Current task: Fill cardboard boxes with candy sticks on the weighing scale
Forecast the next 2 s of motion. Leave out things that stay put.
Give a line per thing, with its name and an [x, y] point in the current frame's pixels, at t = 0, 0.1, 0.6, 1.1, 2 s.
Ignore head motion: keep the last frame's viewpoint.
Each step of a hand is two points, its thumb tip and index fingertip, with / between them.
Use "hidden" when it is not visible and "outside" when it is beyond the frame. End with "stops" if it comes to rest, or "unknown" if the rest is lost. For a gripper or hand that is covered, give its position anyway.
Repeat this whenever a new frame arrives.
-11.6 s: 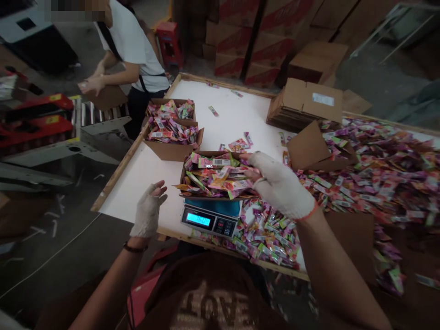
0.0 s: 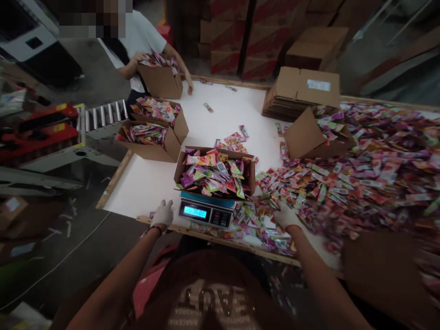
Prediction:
handful of candy sticks: hidden [292, 201] [271, 172] [227, 176] hidden
purple candy stick packet: hidden [153, 215] [149, 199] hidden hidden
left hand: [171, 212]/[173, 203] [168, 216]/[172, 212] [151, 200]/[155, 203] [201, 162]/[207, 160] [143, 171]/[148, 170]
right hand: [274, 211]/[272, 210] [287, 203]/[289, 203] [257, 156]/[254, 149] [287, 195]/[289, 191] [303, 198]/[303, 192]

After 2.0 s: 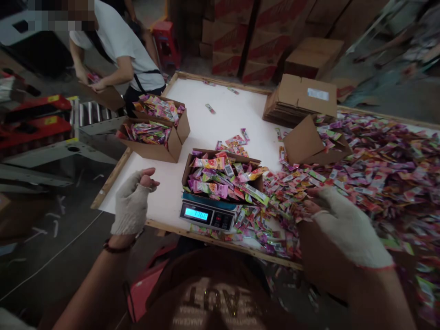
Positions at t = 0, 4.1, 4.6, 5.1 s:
handful of candy sticks: hidden hidden [259, 201] [296, 183]
right hand: [307, 204]/[306, 198] [243, 181]/[243, 171] [260, 209]/[261, 201] [307, 193]/[298, 182]

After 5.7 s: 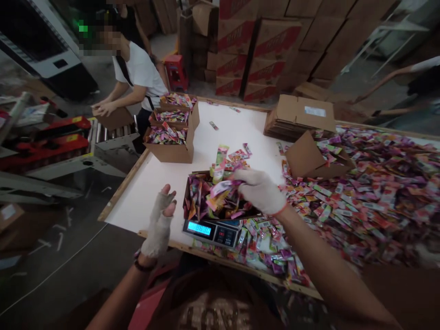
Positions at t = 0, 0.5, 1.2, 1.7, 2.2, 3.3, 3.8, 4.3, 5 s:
open cardboard box of candy sticks: [219, 195] [219, 195] [219, 195] [219, 195] [219, 195] [176, 191] [167, 172] [161, 159] hidden
handful of candy sticks: [225, 186] [237, 199] hidden hidden hidden hidden hidden hidden hidden
left hand: [175, 201]/[169, 186] [159, 197]/[160, 191] [162, 199]/[162, 195] [167, 194]/[167, 189] [160, 199]/[161, 194] unknown
right hand: [236, 185]/[225, 185] [296, 209]/[293, 194] [299, 190]/[298, 189] unknown

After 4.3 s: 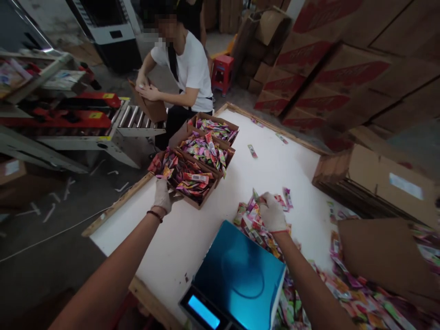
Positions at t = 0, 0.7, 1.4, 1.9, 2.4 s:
open cardboard box of candy sticks: hidden outside outside outside [236, 262]
left hand: [166, 170]/[170, 174] [259, 254]/[248, 240] unknown
right hand: [256, 195]/[250, 197] outside unknown

